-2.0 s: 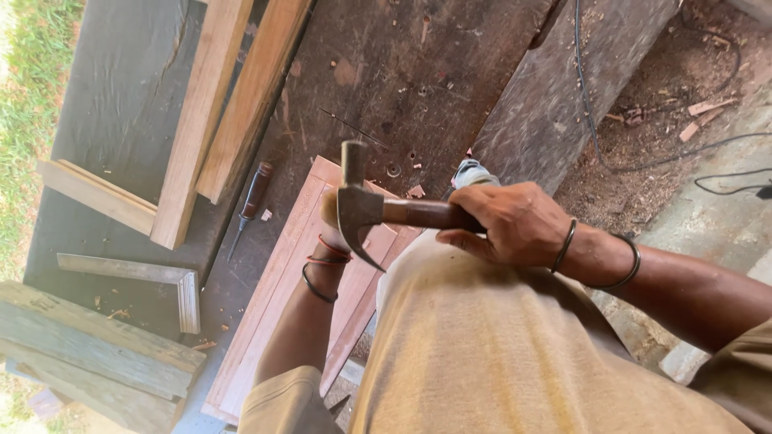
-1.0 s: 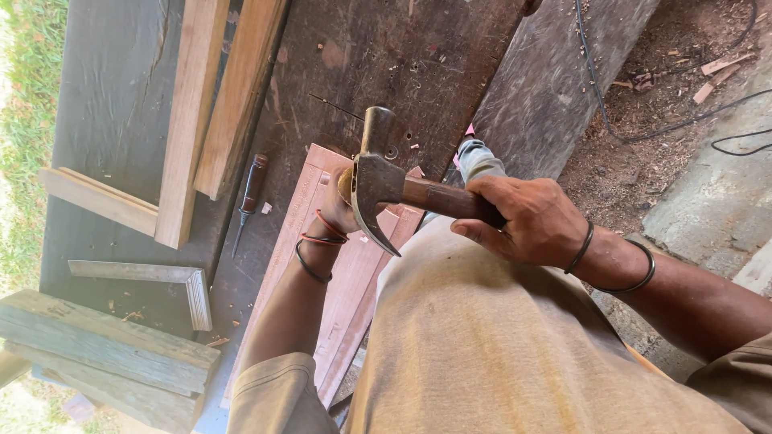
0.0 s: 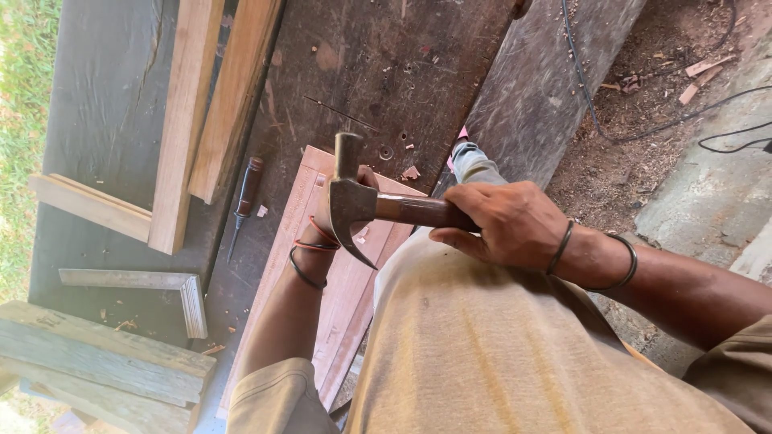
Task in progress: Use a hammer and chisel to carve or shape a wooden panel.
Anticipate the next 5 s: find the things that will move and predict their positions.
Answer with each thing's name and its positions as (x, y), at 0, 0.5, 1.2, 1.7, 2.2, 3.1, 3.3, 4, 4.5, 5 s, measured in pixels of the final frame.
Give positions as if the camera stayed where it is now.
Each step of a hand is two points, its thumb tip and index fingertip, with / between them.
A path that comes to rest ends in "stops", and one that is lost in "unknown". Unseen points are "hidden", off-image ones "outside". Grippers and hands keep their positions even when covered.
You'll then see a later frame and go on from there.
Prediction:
claw hammer with dark wooden handle: (396, 207) (396, 209) (403, 198) (407, 199) (406, 200) (412, 194) (424, 188) (428, 192) (421, 199) (426, 205)
chisel with thick light wooden handle: hidden hidden (324, 187) (334, 185) (333, 183) (331, 181) (344, 178) (352, 177) hidden hidden
left hand: (377, 199)/(370, 197) (381, 207)/(372, 201) (375, 202)/(369, 179) (382, 204)/(377, 185) (384, 199)/(379, 187) (383, 190)/(377, 175) (382, 194)/(383, 164) (392, 202)/(385, 163) (392, 202)/(393, 180) (391, 209)/(394, 194)
right hand: (439, 239)/(451, 206) (438, 238)/(451, 206) (440, 235)/(455, 206) (443, 236)/(459, 207) (441, 235)/(458, 208) (444, 234)/(459, 203) (452, 230)/(465, 198) (456, 234)/(471, 205) (452, 239)/(469, 213) (451, 245)/(465, 209)

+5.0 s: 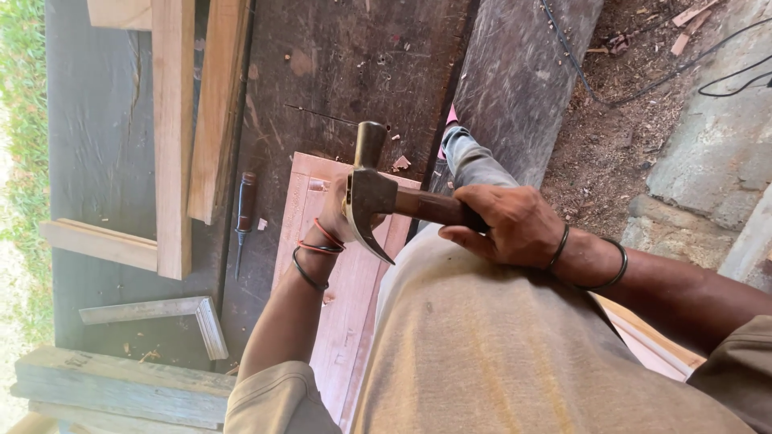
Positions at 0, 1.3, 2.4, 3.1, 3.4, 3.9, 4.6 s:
claw hammer with dark wooden handle: (414, 203) (440, 185) (414, 213) (431, 188) (432, 187) (423, 209) (426, 193)
chisel with thick light wooden handle: hidden (360, 185) hidden (349, 195) (353, 193) (352, 198) (352, 204)
right hand: (445, 239)/(454, 200) (466, 228)/(478, 196) (450, 245)/(459, 211) (461, 228)/(475, 199) (462, 229)/(473, 197) (454, 244)/(466, 214) (457, 232)/(471, 204)

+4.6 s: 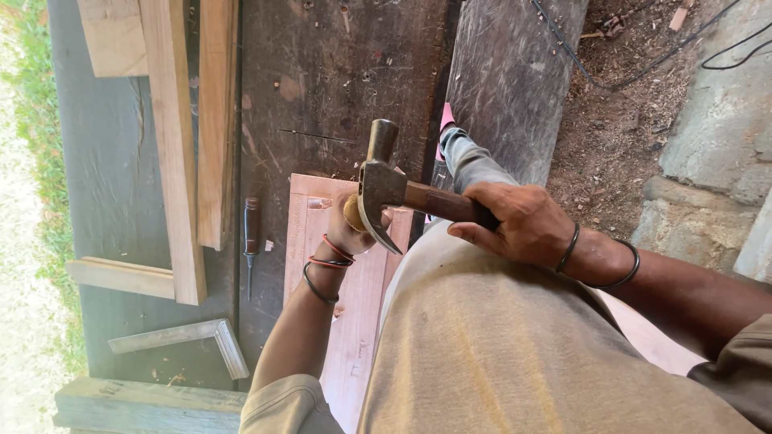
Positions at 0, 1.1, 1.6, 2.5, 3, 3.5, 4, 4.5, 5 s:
claw hammer with dark wooden handle: (422, 198) (423, 199) (448, 158) (434, 121) (466, 55) (444, 71) (432, 73) (417, 62) (413, 85)
chisel with thick light wooden handle: (353, 212) (345, 209) (318, 244) (298, 228) (361, 149) (367, 147) stops
left hand: (389, 213)/(388, 206) (387, 212)/(378, 186) (329, 251)/(319, 237) (321, 209)/(323, 221) (378, 145)/(372, 138) (384, 148)/(378, 144) (387, 144)/(381, 145) (382, 147)/(378, 145) (381, 148)/(377, 146)
right hand: (455, 234)/(468, 206) (456, 234)/(470, 206) (481, 190)/(491, 159) (459, 128)/(458, 103) (478, 90)/(487, 79) (464, 104)/(475, 92) (450, 104)/(461, 92) (434, 94)/(443, 82) (441, 102)/(441, 96)

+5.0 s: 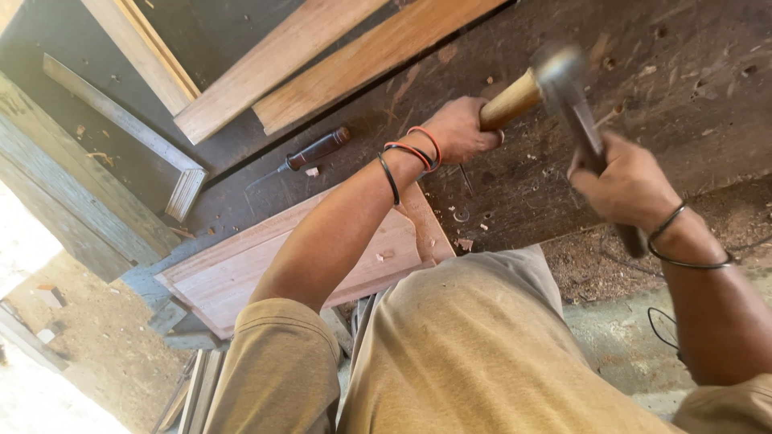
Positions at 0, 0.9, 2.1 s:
claw hammer with dark wooden handle: (583, 133) (608, 122) (631, 187)
chisel with thick light wooden handle: (489, 117) (482, 119) (490, 146)
left hand: (496, 138)/(488, 127) (492, 142)/(482, 133) (514, 168)/(503, 144)
right hand: (583, 172)/(588, 167) (578, 172)/(585, 166) (599, 219)/(606, 214)

